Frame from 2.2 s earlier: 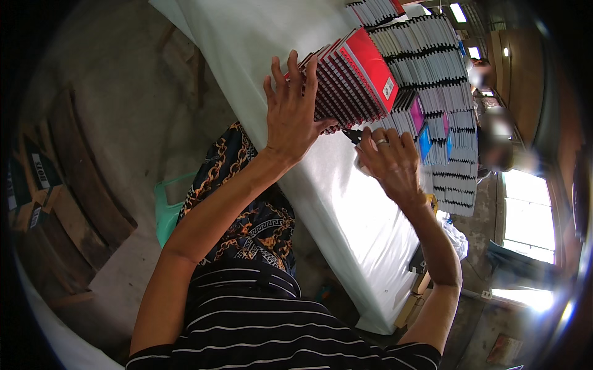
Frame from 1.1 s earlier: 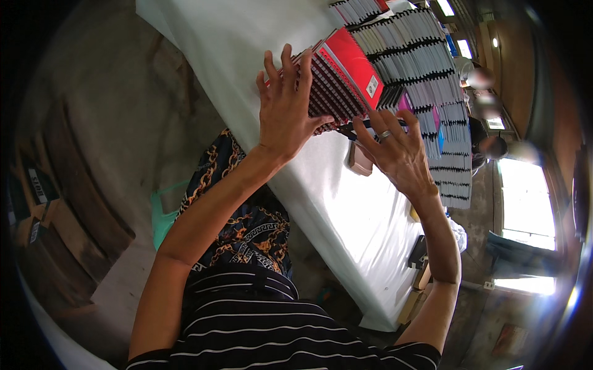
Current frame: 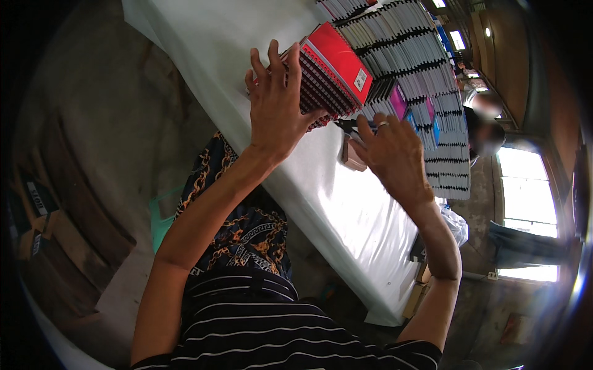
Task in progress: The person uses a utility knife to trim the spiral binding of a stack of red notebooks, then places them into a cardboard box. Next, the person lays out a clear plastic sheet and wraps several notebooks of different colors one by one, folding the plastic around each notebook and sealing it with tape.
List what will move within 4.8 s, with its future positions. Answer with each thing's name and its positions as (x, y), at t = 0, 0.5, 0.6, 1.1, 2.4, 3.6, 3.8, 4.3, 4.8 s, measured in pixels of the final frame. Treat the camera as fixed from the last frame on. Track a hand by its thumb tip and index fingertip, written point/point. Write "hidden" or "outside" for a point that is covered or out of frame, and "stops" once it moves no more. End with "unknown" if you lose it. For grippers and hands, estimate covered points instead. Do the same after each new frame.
stack of red spiral notebooks: (322, 76) (323, 76) (322, 74) (316, 92) (318, 92) (291, 63) (284, 53) (305, 67) (314, 66)
blue-handled cutting pliers: (352, 127) (353, 126) (352, 125) (362, 123) (373, 115) (362, 209) (360, 212) (367, 227) (367, 227)
left hand: (339, 117)/(298, 46) (337, 110)/(309, 42) (339, 110)/(307, 41) (378, 71)/(391, 45) (363, 78)/(359, 71) (347, 49)/(363, 40) (331, 35)/(348, 24) (253, 59)/(238, 56) (286, 54)/(272, 63)
right hand: (361, 144)/(367, 122) (367, 141)/(366, 121) (364, 147)/(370, 128) (386, 135)/(371, 116) (397, 124)/(386, 105) (353, 210)/(366, 206) (348, 208)/(363, 203) (396, 110)/(394, 98) (367, 52)/(320, 51)

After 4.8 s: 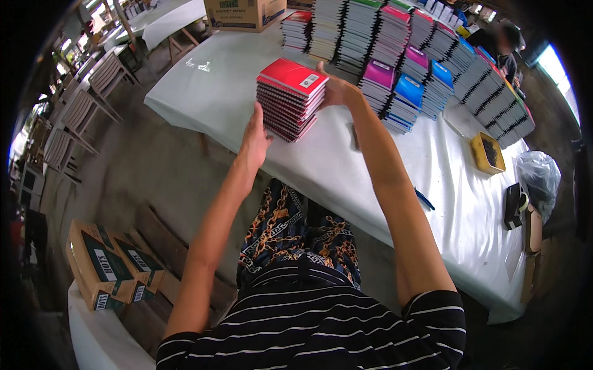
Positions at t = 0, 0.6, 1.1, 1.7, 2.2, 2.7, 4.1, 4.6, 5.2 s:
stack of red spiral notebooks: (291, 97) (296, 101) (291, 123) (278, 106) (269, 99) (248, 95) (262, 26) (297, 10) (306, 3)
left hand: (253, 104)/(265, 112) (274, 84)/(276, 101) (271, 92)/(264, 105) (208, 101)/(213, 109) (266, 57)/(277, 86) (231, 59)/(247, 83) (246, 2)/(257, 18) outside/(294, 0) outside
right hand: (317, 62)/(297, 84) (311, 85)/(296, 96) (308, 93)/(294, 116) (247, 80)/(264, 97) (318, 95)/(300, 110) (283, 87)/(276, 100) (287, 12)/(281, 27) (318, 6)/(310, 19) (297, 0)/outside

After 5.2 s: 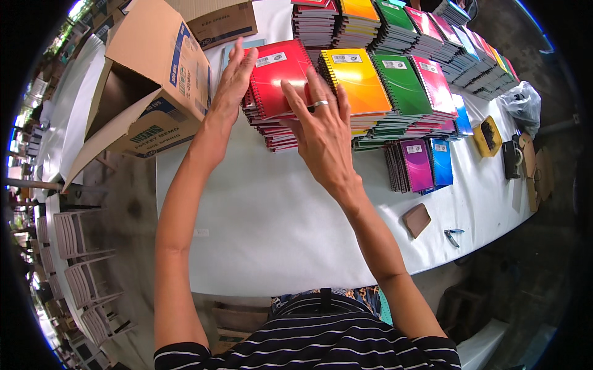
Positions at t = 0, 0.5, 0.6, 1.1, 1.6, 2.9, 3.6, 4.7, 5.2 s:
stack of red spiral notebooks: (281, 81) (291, 79) (288, 81) (294, 95) stops
small brown pad: (416, 220) (416, 220) (416, 220) (416, 220) (416, 218) (488, 191) stops
left hand: (253, 49)/(240, 43) (263, 49)/(254, 47) (247, 50)/(244, 49) (260, 189)/(248, 171) (259, 200)/(260, 184) (460, 204)/(467, 187) (469, 195)/(468, 181) (515, 203)/(518, 192) (505, 210)/(510, 200)
right hand: (295, 118)/(290, 86) (301, 116)/(307, 82) (317, 128)/(321, 93) (393, 241)/(405, 228) (398, 236)/(404, 225) (479, 235)/(485, 229) (535, 271)/(535, 272) unknown

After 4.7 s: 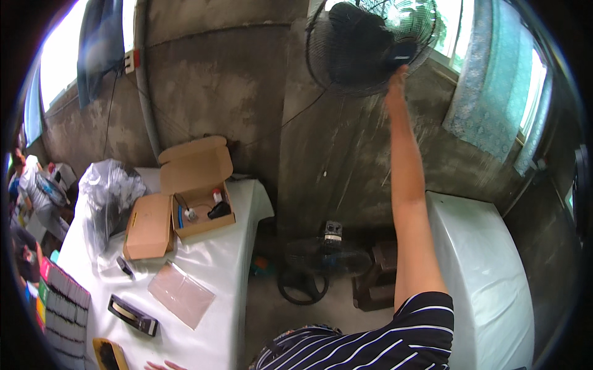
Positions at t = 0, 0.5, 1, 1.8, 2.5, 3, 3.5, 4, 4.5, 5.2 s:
black electric fan: (372, 42) (348, 55) hidden hidden hidden hidden hidden hidden hidden hidden
clear plastic sheet: (182, 294) (182, 294) (182, 294) (166, 325) hidden hidden hidden hidden hidden hidden
black tape dispenser: (133, 315) (133, 315) (133, 315) (133, 315) (130, 310) (130, 317) outside outside hidden hidden
left hand: (166, 362)/(147, 364) (185, 365)/(166, 365) (205, 366)/(186, 367) (178, 343)/(171, 348) unknown
right hand: (403, 63)/(400, 70) (392, 69)/(396, 72) (293, 131)/(293, 129) (176, 305)/(175, 298) (145, 328)/(145, 312) (131, 319)/(135, 310) outside unknown

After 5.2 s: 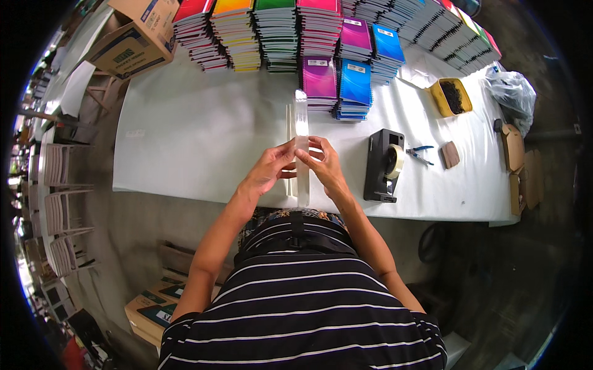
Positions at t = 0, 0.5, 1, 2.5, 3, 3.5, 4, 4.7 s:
clear plastic sheet: (298, 148) (281, 141) (262, 143) (251, 152) (260, 161) stops
stack of purple spiral notebooks: (319, 84) (319, 84) (319, 84) (319, 84) (319, 84) (319, 84) (325, 82) (266, 82)
stack of blue spiral notebooks: (354, 90) (354, 90) (354, 90) (354, 90) (354, 90) (354, 90) (360, 90) (303, 84)
blue spiral notebook: (356, 82) (356, 82) (356, 82) (356, 82) (356, 82) (356, 82) (360, 83) (301, 76)
purple spiral notebook: (320, 78) (320, 78) (320, 78) (320, 78) (320, 78) (320, 78) (325, 79) (266, 78)
left hand: (293, 148)/(303, 142) (287, 143)/(291, 136) (274, 141)/(275, 130) (262, 157)/(259, 135) (267, 146)/(261, 121) (272, 130)/(273, 113) (303, 80)/(300, 83) (250, 75)/(258, 77)
right hand: (296, 153)/(308, 139) (284, 157)/(295, 132) (274, 146)/(270, 150) (310, 162)/(321, 157) (360, 146)/(364, 140) (384, 87)/(363, 93) (390, 90)/(371, 97) (337, 80)/(316, 87)

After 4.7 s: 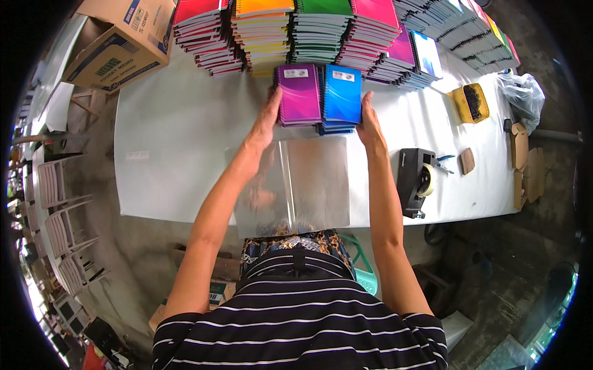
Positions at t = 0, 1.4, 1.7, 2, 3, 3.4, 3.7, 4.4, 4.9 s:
stack of purple spiral notebooks: (298, 95) (285, 89) stops
purple spiral notebook: (401, 47) (401, 47) (401, 47) (404, 45) (264, 138) (224, 147) (217, 141) hidden hidden
blue spiral notebook: (343, 94) (341, 93) (341, 93) (341, 93) (296, 146) (255, 139) (242, 136) (318, 107) (328, 115)
purple spiral notebook: (299, 92) (288, 88) (288, 88) (288, 88) (288, 88) (290, 89) (292, 87) (288, 100) (301, 105)
pink spiral notebook: (375, 12) (375, 12) (375, 12) (375, 12) (375, 12) (375, 12) (375, 12) outside (378, 1)
left hand: (279, 87)/(282, 84) (302, 206)/(312, 183) (339, 152)/(346, 124) (369, 84)/(376, 88) (248, 128)/(273, 122) (230, 142)/(245, 130) (226, 132)/(238, 124) (259, 81)/(292, 82) (270, 82)/(303, 86)
right hand: (372, 91)/(345, 95) (430, 189)/(453, 191) (407, 79)/(407, 60) (407, 72)/(405, 59) (303, 120)/(284, 118) (299, 114)/(288, 94) (305, 111)/(297, 91) (407, 21)/(401, 9) (399, 24)/(391, 12)

